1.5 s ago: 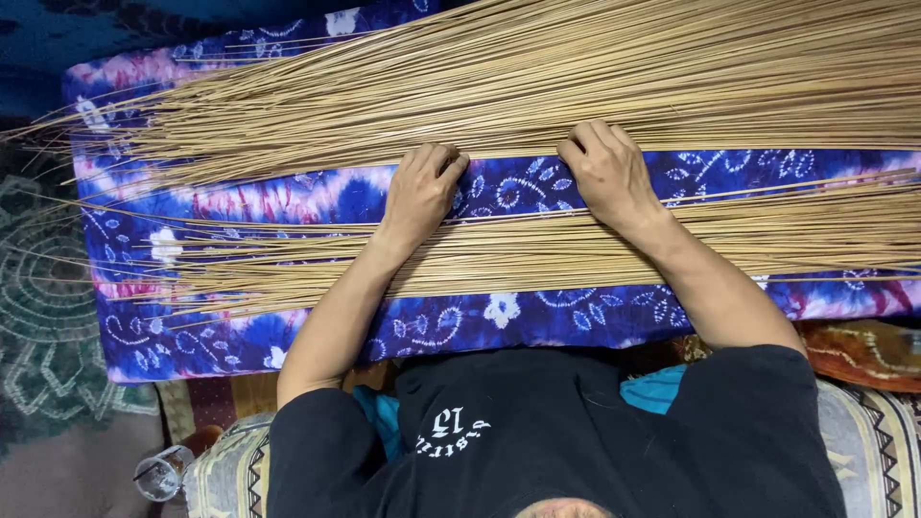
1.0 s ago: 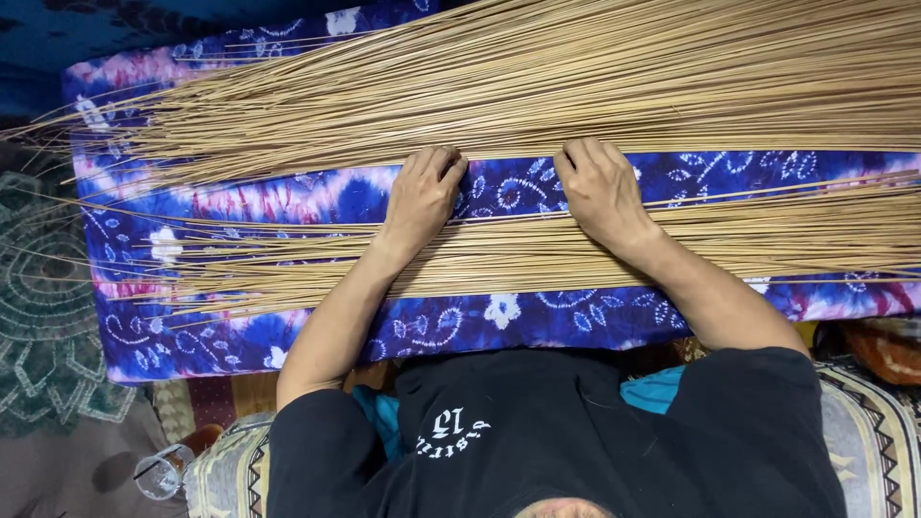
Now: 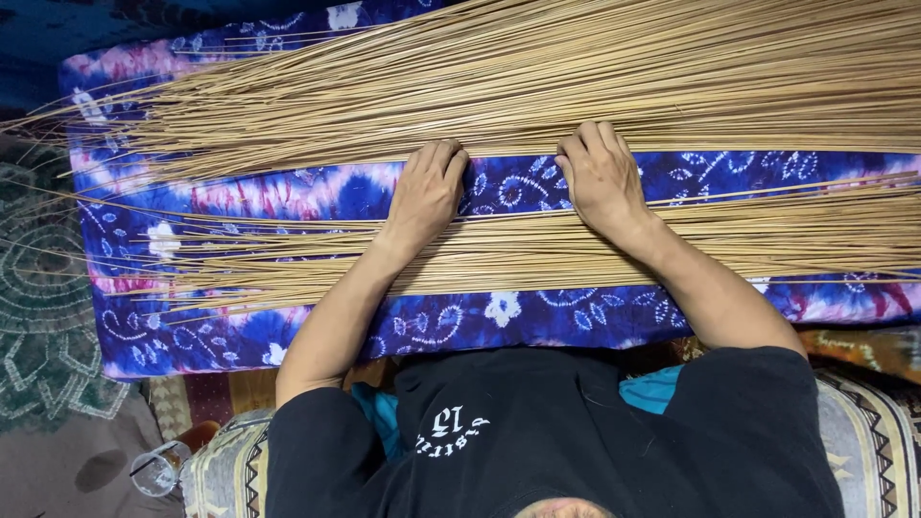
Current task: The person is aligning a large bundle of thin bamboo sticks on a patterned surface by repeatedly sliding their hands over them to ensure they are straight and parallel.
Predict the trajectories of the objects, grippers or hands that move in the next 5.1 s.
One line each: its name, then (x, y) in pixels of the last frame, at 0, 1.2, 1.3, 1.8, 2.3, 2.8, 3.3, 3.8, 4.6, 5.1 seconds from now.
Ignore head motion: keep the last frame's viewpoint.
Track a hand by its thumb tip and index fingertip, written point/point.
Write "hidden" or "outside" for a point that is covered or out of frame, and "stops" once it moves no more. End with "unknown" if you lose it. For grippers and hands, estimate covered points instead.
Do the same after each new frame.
thin bamboo stick: (518, 155) (519, 168) (519, 170) (517, 174) (520, 215) (518, 220) hidden hidden hidden hidden
left hand: (456, 175)/(463, 157) (461, 178)/(456, 170) (462, 180)/(454, 175) (462, 177)/(459, 175) (439, 222)/(433, 217) (437, 244)/(431, 234) (456, 183)/(461, 165) (459, 181)/(460, 165) (463, 177)/(453, 167) (462, 175)/(451, 172)
right hand: (555, 160)/(565, 156) (559, 172)/(566, 164) (557, 172)/(568, 166) (563, 179)/(570, 175) (544, 217)/(548, 213) (535, 226)/(538, 221) (561, 166)/(563, 159) (561, 165)/(562, 162) (559, 167)/(567, 165) (565, 171)/(571, 166)

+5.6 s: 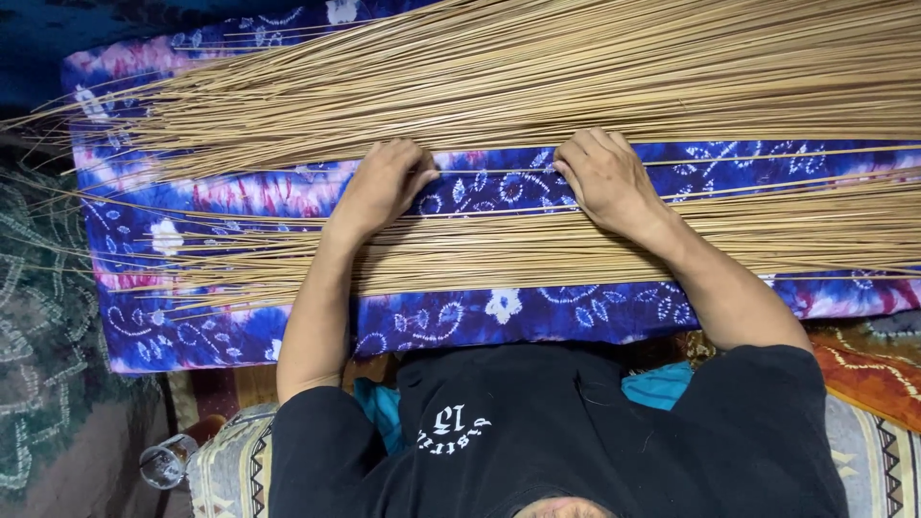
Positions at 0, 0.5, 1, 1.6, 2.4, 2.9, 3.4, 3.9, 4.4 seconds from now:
thin bamboo stick: (518, 170) (517, 210) (514, 214) hidden hidden hidden hidden hidden hidden
left hand: (436, 177)/(426, 174) (420, 219)/(420, 214) (421, 230)/(416, 210) (386, 144)/(376, 136) (409, 166)/(406, 165) (439, 184)/(433, 184) (448, 199)/(441, 199) (394, 183)/(386, 158) (395, 153)/(362, 159)
right hand: (558, 170)/(563, 165) (537, 209)/(547, 211) (527, 234)/(537, 232) (530, 207)/(531, 203) (543, 173)/(545, 168) (529, 180)/(525, 167) (450, 176)/(447, 171) (447, 186)/(447, 185) (432, 175)/(435, 171)

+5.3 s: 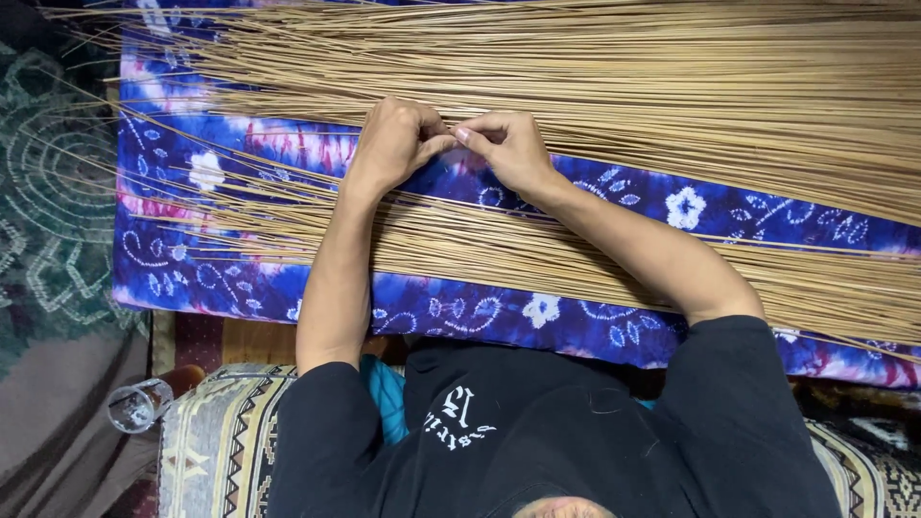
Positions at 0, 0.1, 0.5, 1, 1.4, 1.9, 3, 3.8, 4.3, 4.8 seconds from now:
thin bamboo stick: hidden hidden hidden hidden hidden hidden hidden (614, 155) (611, 174) (585, 226)
left hand: (459, 145)/(448, 144) (460, 146)/(449, 143) (452, 122)/(436, 88) (455, 126)/(420, 29) (462, 135)/(425, 30) (483, 150)/(484, 84) (547, 145)/(546, 144) (520, 125)/(520, 113) (525, 163)/(525, 155) (497, 238)/(500, 229)
right hand: (455, 134)/(447, 127) (453, 133)/(444, 128) (460, 89)/(452, 90) outside (494, 10)/outside (576, 136)/(586, 104) (642, 151)/(648, 152) (688, 139)/(690, 139) (643, 184)/(647, 181) (606, 252)/(609, 246)

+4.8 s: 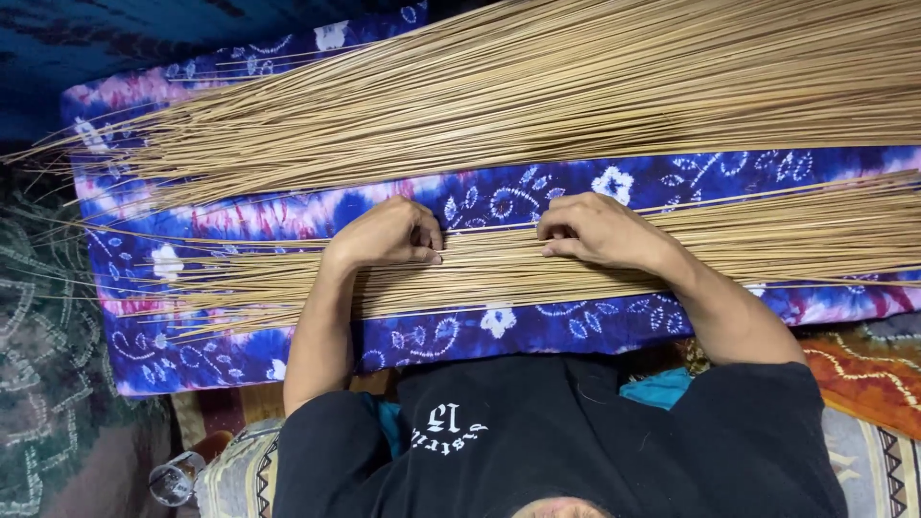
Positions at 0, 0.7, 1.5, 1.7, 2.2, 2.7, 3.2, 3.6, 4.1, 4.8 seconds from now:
thin bamboo stick: hidden hidden (520, 177) (516, 210) (510, 224) hidden hidden hidden hidden hidden
thin bamboo stick: hidden hidden hidden hidden hidden hidden hidden (521, 166) (518, 194) (517, 209)
left hand: (434, 261)/(434, 252) (437, 170)/(434, 168) (439, 190)/(434, 187) (445, 220)/(446, 219) (450, 237)/(446, 230) (438, 170)/(437, 167) (437, 171)/(434, 168) (432, 179)/(427, 176) (377, 222)/(380, 221) (392, 238)/(401, 230)
right hand: (543, 250)/(546, 243) (567, 154)/(570, 149) (548, 179)/(553, 179) (533, 212)/(536, 211) (522, 231)/(526, 223) (562, 153)/(563, 150) (561, 152)/(568, 150) (557, 162)/(562, 161) (536, 193)/(543, 192) (529, 212)/(532, 208)

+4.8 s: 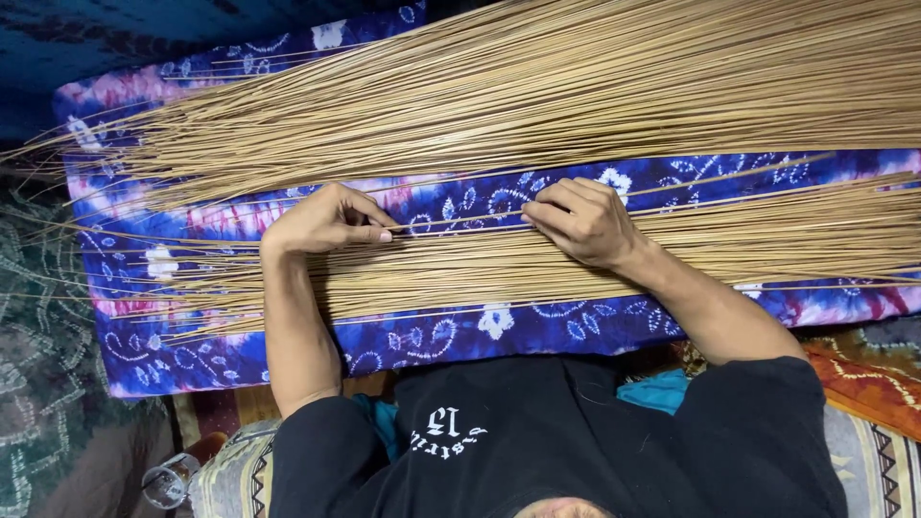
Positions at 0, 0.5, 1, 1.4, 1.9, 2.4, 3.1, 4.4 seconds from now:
thin bamboo stick: (515, 213) (516, 233) hidden hidden hidden hidden hidden hidden
thin bamboo stick: hidden hidden (516, 173) (514, 169) (513, 178) (516, 182) (517, 233) hidden
left hand: (390, 242)/(399, 233) (453, 256)/(454, 253) (470, 208)/(459, 199) (460, 192)/(458, 181) (453, 189)/(452, 183) (449, 191)/(442, 189) (449, 256)/(438, 250) (441, 180)/(437, 179)
right hand: (528, 216)/(530, 211) (565, 241)/(566, 237) (551, 184)/(549, 172) (555, 174)/(557, 169) (552, 178)/(563, 173) (550, 182)/(556, 179) (550, 239)/(559, 239) (558, 169)/(558, 158)

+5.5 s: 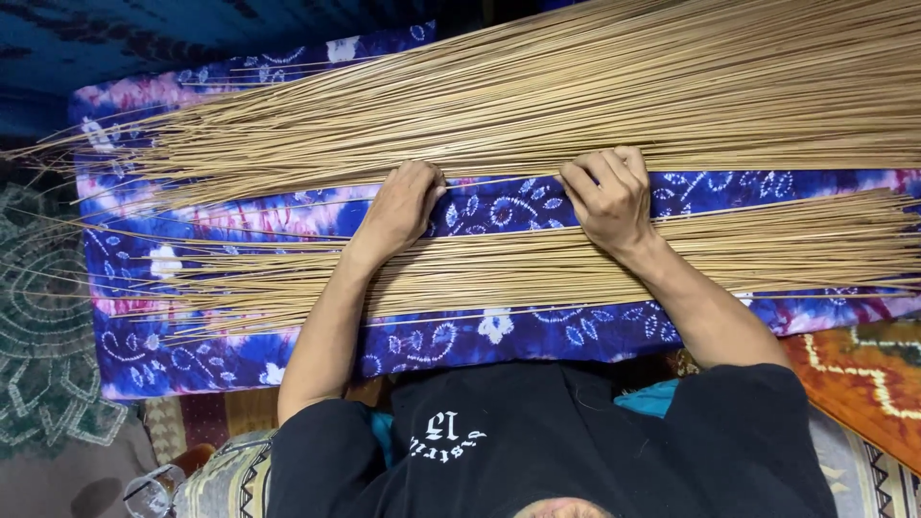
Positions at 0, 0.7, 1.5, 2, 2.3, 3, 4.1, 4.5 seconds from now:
thin bamboo stick: (518, 176) (519, 233) hidden hidden hidden hidden hidden hidden
thin bamboo stick: hidden hidden (517, 179) (517, 180) (521, 179) (520, 237) hidden hidden
left hand: (443, 190)/(441, 187) (433, 252)/(427, 245) (444, 191)/(446, 187) (442, 188)/(441, 184) (433, 192)/(430, 191) (426, 260)/(423, 253) (447, 196)/(447, 191) (447, 194)/(446, 188)
right hand: (556, 173)/(564, 176) (553, 229)/(556, 229) (564, 186)/(564, 181) (565, 183)/(574, 180) (564, 181)/(573, 179) (547, 240)/(557, 242) (562, 188)/(563, 186) (563, 187)/(571, 184)

